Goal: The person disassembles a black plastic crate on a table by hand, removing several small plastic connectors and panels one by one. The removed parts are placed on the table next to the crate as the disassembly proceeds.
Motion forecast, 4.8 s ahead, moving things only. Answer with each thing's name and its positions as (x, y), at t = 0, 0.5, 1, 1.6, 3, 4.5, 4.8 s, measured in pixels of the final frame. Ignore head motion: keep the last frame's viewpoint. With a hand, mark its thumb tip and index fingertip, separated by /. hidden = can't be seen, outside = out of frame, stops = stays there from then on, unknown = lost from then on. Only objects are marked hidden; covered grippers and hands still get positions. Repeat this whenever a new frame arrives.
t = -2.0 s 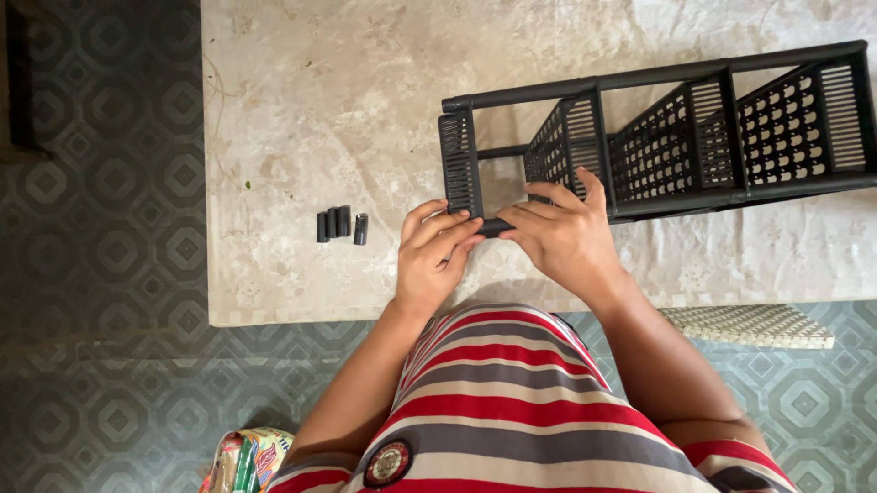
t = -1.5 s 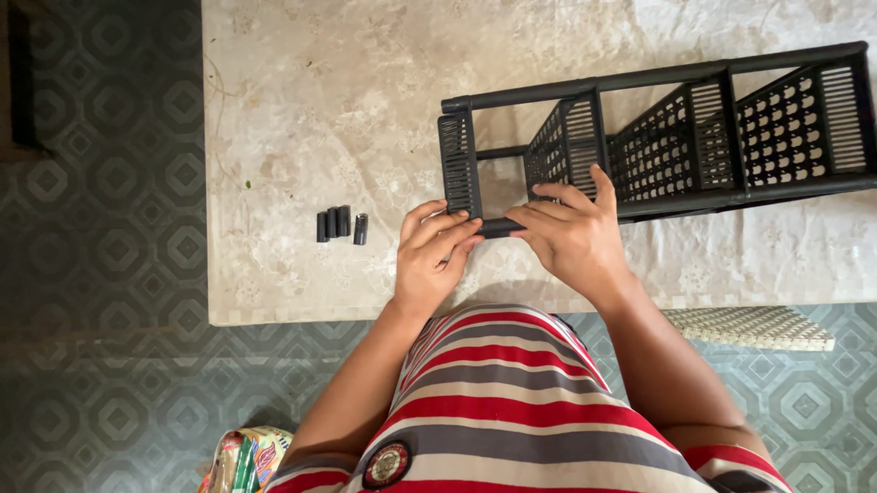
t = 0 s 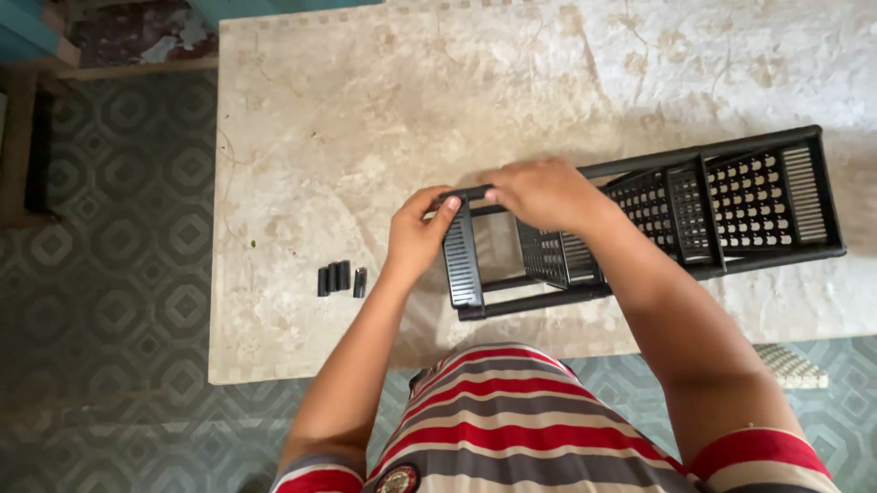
black plastic tiered rack: (647, 222) (635, 214) (639, 221) (650, 235) (597, 252) stops
black perforated tray: (462, 257) (460, 263) (460, 271) (467, 281) (444, 271) stops
black plastic rod: (534, 301) (533, 301) (536, 309) (544, 322) hidden hidden hidden
black plastic rod: (507, 188) (498, 190) (505, 197) (530, 210) (513, 335) stops
black plastic rod: (488, 210) hidden hidden (490, 194) (491, 183) (484, 185) (484, 188)
left hand: (454, 201)/(451, 192) (449, 207)/(448, 198) (451, 213)/(450, 202) (462, 229)/(461, 214) (452, 191)/(447, 171) (446, 202)/(442, 179) (445, 203)/(441, 181)
right hand: (488, 197)/(485, 185) (484, 205)/(483, 185) (496, 209)/(493, 189) (571, 223)/(579, 183) (470, 190)/(464, 167) (469, 197)/(465, 182) (469, 199)/(466, 179)

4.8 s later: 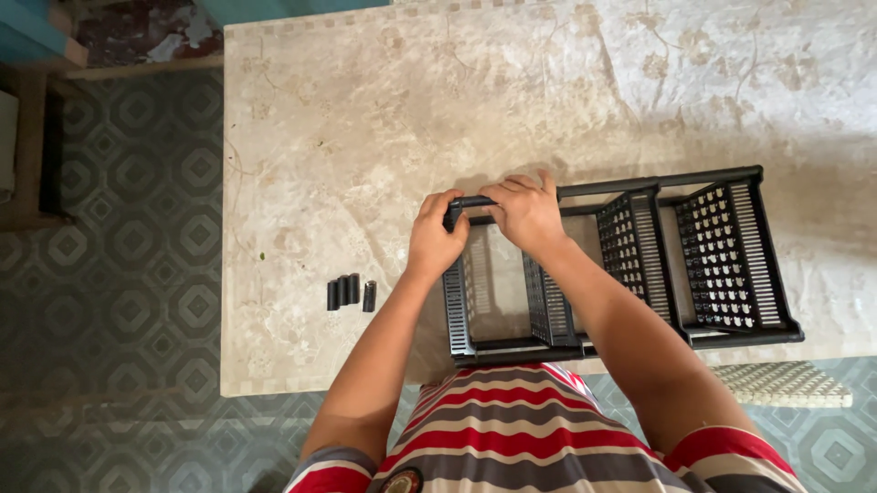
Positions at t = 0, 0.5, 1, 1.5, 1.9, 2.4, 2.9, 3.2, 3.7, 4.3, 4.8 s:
black plastic tiered rack: (619, 267) (621, 265) (661, 238) (661, 257) (647, 240) (637, 238) (641, 238) (642, 239) (642, 244) stops
black perforated tray: (456, 288) (455, 280) (457, 258) (454, 276) (453, 265) (450, 267) (450, 268) (451, 267) (446, 263) stops
black plastic rod: hidden hidden (541, 243) (498, 257) (489, 243) stops
black plastic rod: (504, 199) (510, 193) (539, 312) (532, 330) (525, 314) (521, 315) (521, 314) (521, 316) (519, 314) stops
left hand: (463, 215)/(459, 191) (466, 216)/(451, 196) (484, 319)/(469, 302) (444, 282)/(436, 257) (446, 206)/(452, 198) (441, 207)/(446, 200) stops
right hand: (488, 210)/(486, 189) (535, 204)/(557, 183) (584, 310)/(596, 266) (546, 273)/(550, 233) (480, 213)/(476, 198) (475, 215)/(474, 200) (471, 215)/(475, 200) (472, 214)/(476, 196) (475, 213)/(477, 194) (472, 230)/(475, 203) (502, 334)/(499, 313)

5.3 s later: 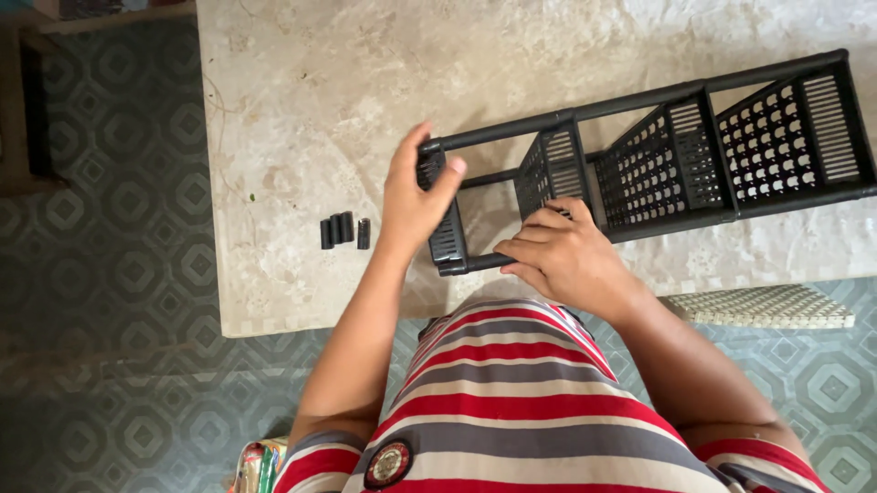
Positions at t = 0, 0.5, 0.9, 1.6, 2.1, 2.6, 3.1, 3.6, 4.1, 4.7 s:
black plastic tiered rack: (651, 164) (651, 152) (647, 154) (645, 150) (629, 144) (620, 190) (613, 182) (612, 181) (608, 181) (634, 167)
black perforated tray: (444, 212) (445, 209) (443, 207) (440, 207) (429, 179) (446, 220) (449, 232) (449, 229) (445, 230) (448, 217)
black plastic rod: (489, 178) (489, 173) (485, 177) (484, 173) (472, 74) (495, 130) (495, 131) (491, 132) (487, 129) (518, 149)
black plastic rod: hidden hidden hidden hidden (471, 147) (491, 158) (475, 160) (470, 156) (474, 153) (495, 100)
black plastic rod: (518, 255) (520, 249) (522, 246) (522, 242) (517, 268) hidden hidden hidden hidden (499, 227)
left hand: (453, 161)/(428, 127) (455, 165)/(432, 126) (450, 163)/(427, 128) (453, 162)/(419, 129) (472, 248)/(451, 217) (486, 316)/(473, 287) (453, 160)/(436, 128) (445, 159)/(436, 130) (445, 157)/(429, 126) (455, 178)/(434, 142)
right hand: (507, 273)/(502, 251) (510, 238)/(504, 205) (481, 139)/(480, 126) (520, 136)/(536, 91) (569, 227)/(578, 183) (574, 299)/(575, 246) (481, 144)/(473, 114) (480, 145)/(475, 128) (488, 138)/(494, 100) (556, 159)/(578, 113)

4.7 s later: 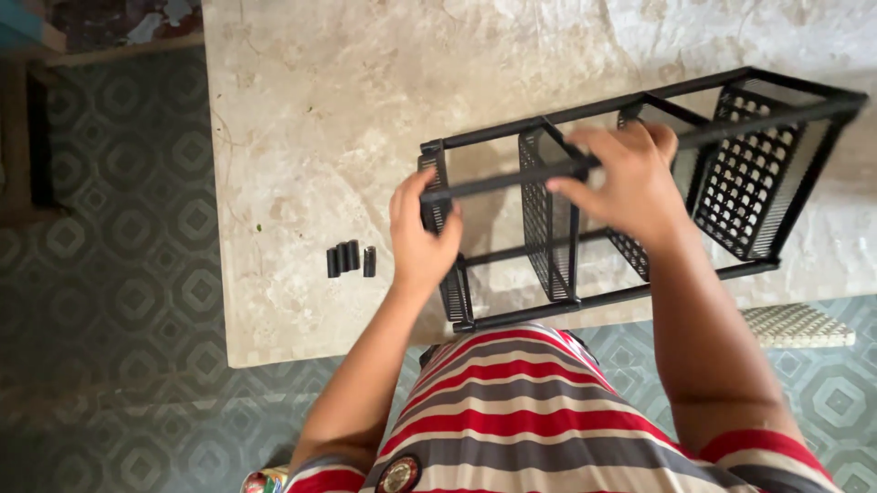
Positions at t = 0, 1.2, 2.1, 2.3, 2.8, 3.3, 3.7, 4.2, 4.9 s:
black plastic tiered rack: (630, 199) (686, 218) (662, 207) (678, 210) (666, 237) (576, 245) stops
black perforated tray: (445, 246) (472, 246) (448, 241) (442, 243) (394, 280) (362, 263) (418, 245) (405, 242) (384, 257)
black plastic rod: (514, 179) (554, 300) (526, 286) (528, 288) (529, 308) (479, 316) stops
black plastic rod: (491, 133) (543, 179) (512, 168) (512, 169) (514, 191) (492, 192) stops
black plastic rod: (496, 256) (521, 222) (494, 212) (489, 215) (491, 229) (489, 220) stops
left hand: (452, 208)/(431, 173) (481, 273)/(466, 247) (460, 210)/(441, 164) (448, 211)/(427, 165) (358, 254)/(319, 217) (328, 321)/(313, 321) (389, 300)/(373, 303) (353, 256)/(336, 241) (372, 264)/(352, 243)
right hand: (553, 189)/(574, 144) (579, 264)/(594, 218) (504, 183)/(496, 163) (498, 188)/(497, 159) (491, 196)/(493, 163) (400, 324)/(412, 302) (456, 281)/(463, 260) (440, 282)/(449, 249) (454, 360)/(441, 317)

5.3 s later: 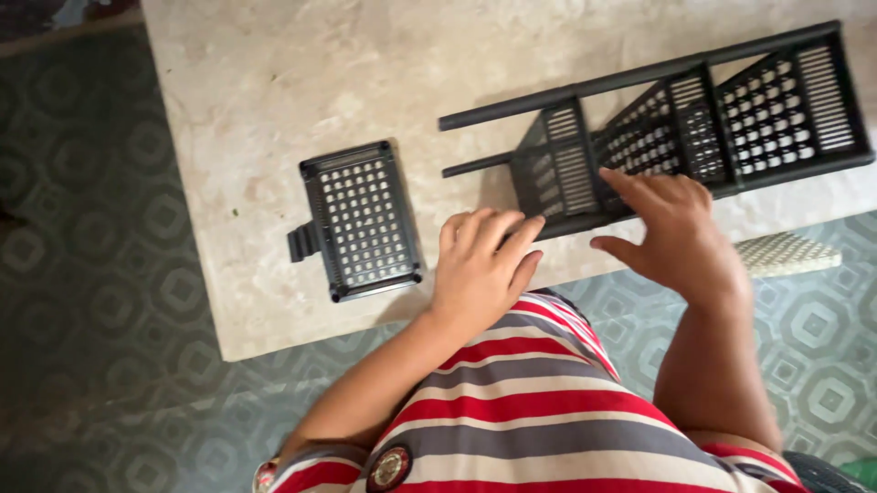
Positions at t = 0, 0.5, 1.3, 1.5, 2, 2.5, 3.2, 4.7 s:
black plastic tiered rack: (671, 134) (717, 105) (721, 100) (728, 95) (690, 103) (688, 104) (737, 86) (746, 64)
black plastic rod: (528, 231) (540, 209) (541, 205) (547, 197) (517, 202) (511, 194) (473, 183) (472, 172)
black plastic rod: (500, 110) (529, 79) (533, 76) (535, 69) (499, 79) (502, 73) (559, 57) (543, 60)
left hand: (535, 255)/(535, 221) (566, 222)/(571, 195) (566, 205)/(563, 184) (577, 213)/(574, 176) (549, 210)/(551, 183) (544, 206)/(550, 180) (483, 188)/(466, 181) (576, 60)/(567, 63)
right hand: (601, 229)/(608, 177) (620, 213)/(624, 164) (610, 196)/(608, 175) (610, 192)/(609, 170) (586, 201)/(583, 177) (588, 198)/(585, 175) (633, 184)/(635, 151) (625, 42)/(617, 20)

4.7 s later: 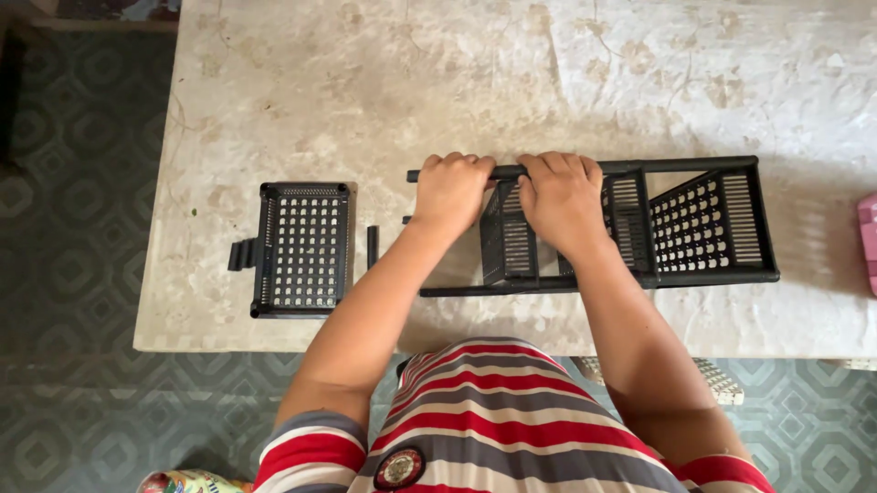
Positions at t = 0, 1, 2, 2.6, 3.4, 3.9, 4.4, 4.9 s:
black plastic tiered rack: (623, 226) (629, 217) (631, 219) (623, 227) (624, 223) (627, 221) (622, 227) (602, 231)
black plastic rod: (456, 174) (465, 136) (454, 153) (371, 247) (368, 257) stops
black plastic rod: (408, 219) (408, 219) (408, 219) (408, 219) (442, 219) (444, 217) (388, 245) (344, 265)
left hand: (489, 181)/(481, 181) (484, 177)/(483, 164) (461, 176)/(457, 169) (393, 243)/(379, 230) (445, 236)/(450, 213) (445, 225)/(449, 209) (399, 257)/(386, 239) (405, 272)/(397, 250)
right hand: (524, 180)/(523, 160) (527, 177)/(526, 155) (527, 178)/(527, 156) (530, 180)/(529, 155) (531, 178)/(528, 157) (533, 178)/(529, 156) (529, 179)/(527, 156) (525, 261)/(523, 250)

